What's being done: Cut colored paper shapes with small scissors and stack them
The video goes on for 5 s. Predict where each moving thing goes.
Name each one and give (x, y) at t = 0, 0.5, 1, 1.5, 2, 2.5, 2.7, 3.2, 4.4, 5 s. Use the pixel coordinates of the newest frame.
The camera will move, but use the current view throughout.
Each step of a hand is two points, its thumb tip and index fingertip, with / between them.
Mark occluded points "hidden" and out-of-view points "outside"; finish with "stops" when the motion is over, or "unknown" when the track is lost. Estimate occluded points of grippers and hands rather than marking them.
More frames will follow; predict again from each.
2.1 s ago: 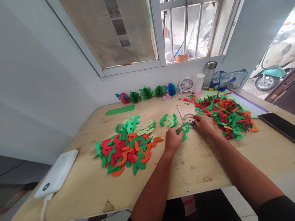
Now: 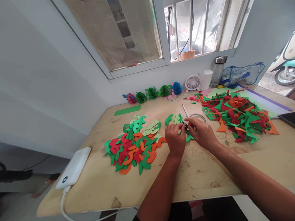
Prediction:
small blue-handled scissors: (186, 126) (188, 128) (190, 130) (192, 134) (193, 135) (194, 137) (194, 137) (194, 137) (185, 126) (185, 127)
left hand: (183, 126)/(185, 127) (181, 124)/(179, 122) (186, 123)/(186, 126) (185, 124)/(181, 121) (185, 127)/(187, 124) (186, 127)/(188, 125) (186, 127)/(188, 125) (186, 127)/(188, 128) (184, 125)/(184, 128) (183, 126)/(183, 128)
right hand: (189, 126)/(184, 122) (189, 124)/(186, 121) (188, 125)/(187, 124) (188, 125)/(190, 128) (190, 127)/(189, 129) (190, 127)/(190, 130) (190, 128)/(190, 130) (190, 127)/(190, 130) (187, 126)/(188, 130) (187, 128)/(186, 130)

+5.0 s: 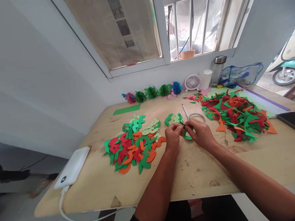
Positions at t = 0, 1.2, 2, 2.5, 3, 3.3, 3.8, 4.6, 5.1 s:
small blue-handled scissors: (185, 126) (194, 127) (202, 130) (207, 131) hidden hidden hidden hidden hidden
dark green paper cutout: (188, 136) (188, 136) (188, 136) (194, 133) (185, 119) (187, 120) (182, 126) (179, 125) (179, 125)
left hand: (183, 126)/(182, 128) (188, 126)/(188, 129) (192, 129)/(193, 129) (185, 133)/(186, 131) (178, 125)/(179, 128) (182, 125)/(182, 128) (185, 123)/(185, 126) stops
right hand: (187, 127)/(186, 129) (191, 121)/(192, 128) (191, 125)/(196, 130) (194, 118)/(196, 122) (192, 121)/(193, 124) (187, 124)/(190, 129) (186, 128)/(189, 132) (187, 124)/(189, 128) (188, 123)/(188, 127)

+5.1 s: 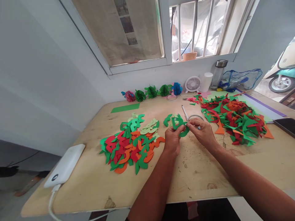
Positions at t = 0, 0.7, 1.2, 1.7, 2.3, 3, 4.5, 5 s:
dark green paper cutout: (180, 126) (180, 127) (181, 127) (182, 126) (183, 127) (186, 131) (174, 114) (179, 120)
left hand: (186, 125)/(184, 125) (186, 125)/(185, 125) (185, 126)/(186, 128) (184, 127)/(184, 127) (185, 122)/(184, 125) (187, 124)/(186, 129) (177, 116)/(173, 125) (153, 120)/(154, 123)
right hand: (187, 124)/(187, 129) (188, 125)/(187, 130) (187, 126)/(186, 129) (189, 126)/(186, 129) (188, 125)/(190, 130) (188, 123)/(187, 127) (200, 114)/(196, 115) (199, 115)/(195, 116)

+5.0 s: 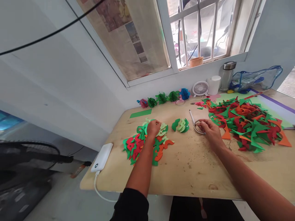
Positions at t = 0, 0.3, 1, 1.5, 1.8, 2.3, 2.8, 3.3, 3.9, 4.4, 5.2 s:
small blue-handled scissors: hidden hidden hidden (213, 134) (213, 134) (213, 134) (213, 134) (209, 133) (206, 131) (202, 126) (221, 121)
pale green paper cutout: hidden (160, 131) (158, 124) (189, 128) (188, 128) (195, 125) (188, 132) (193, 136) (194, 137) (192, 141) hidden
left hand: (161, 125)/(162, 128) (158, 134)/(158, 132) (158, 131)/(157, 132) (189, 136)/(185, 136) (186, 133)/(184, 136) (166, 133)/(166, 133) (185, 127)/(186, 128) (193, 131)/(192, 137) (196, 135)/(193, 139) (190, 137)/(190, 134) (202, 134)/(204, 135)
right hand: (200, 122)/(198, 122) (198, 124)/(197, 123) (196, 125)/(195, 124) (187, 132)/(192, 138) (188, 130)/(193, 137) (191, 128)/(188, 130) (190, 135)/(183, 130) (192, 128)/(193, 133) (204, 123)/(203, 126) (203, 130)/(205, 129) (220, 112)/(222, 118)

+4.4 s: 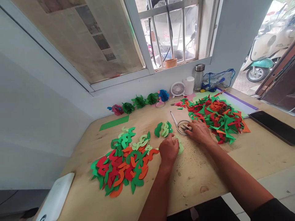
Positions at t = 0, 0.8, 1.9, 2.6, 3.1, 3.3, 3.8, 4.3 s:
small blue-handled scissors: (187, 128) (205, 122) (201, 115) (200, 117) (201, 117) (204, 124) (205, 114) (203, 116)
thin white tape roll: (184, 127) (186, 127) (182, 125) (181, 125) (179, 124) (178, 124) (180, 125) (180, 125)
left hand: (176, 140)/(176, 137) (187, 135)/(188, 136) (184, 134)/(185, 134) (184, 133)/(184, 133) (181, 132)/(181, 133) (181, 132)/(179, 133) (182, 133)/(181, 135) (184, 134)/(183, 135)
right hand: (187, 130)/(189, 129) (200, 111)/(202, 116) (191, 119)/(191, 120) (189, 119)/(191, 125) (189, 123)/(193, 127) (194, 135)/(196, 137) (191, 120)/(189, 118) (189, 122)/(191, 124)

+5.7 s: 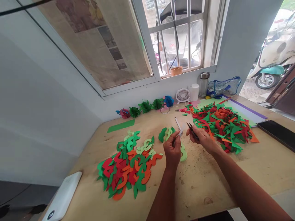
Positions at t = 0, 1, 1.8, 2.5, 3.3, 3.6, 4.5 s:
right hand: (191, 126)/(188, 137) (189, 128)/(189, 139) (190, 128)/(190, 137) (187, 132)/(188, 139) (187, 132)/(189, 139) (186, 132)/(192, 139) (185, 134)/(190, 140)

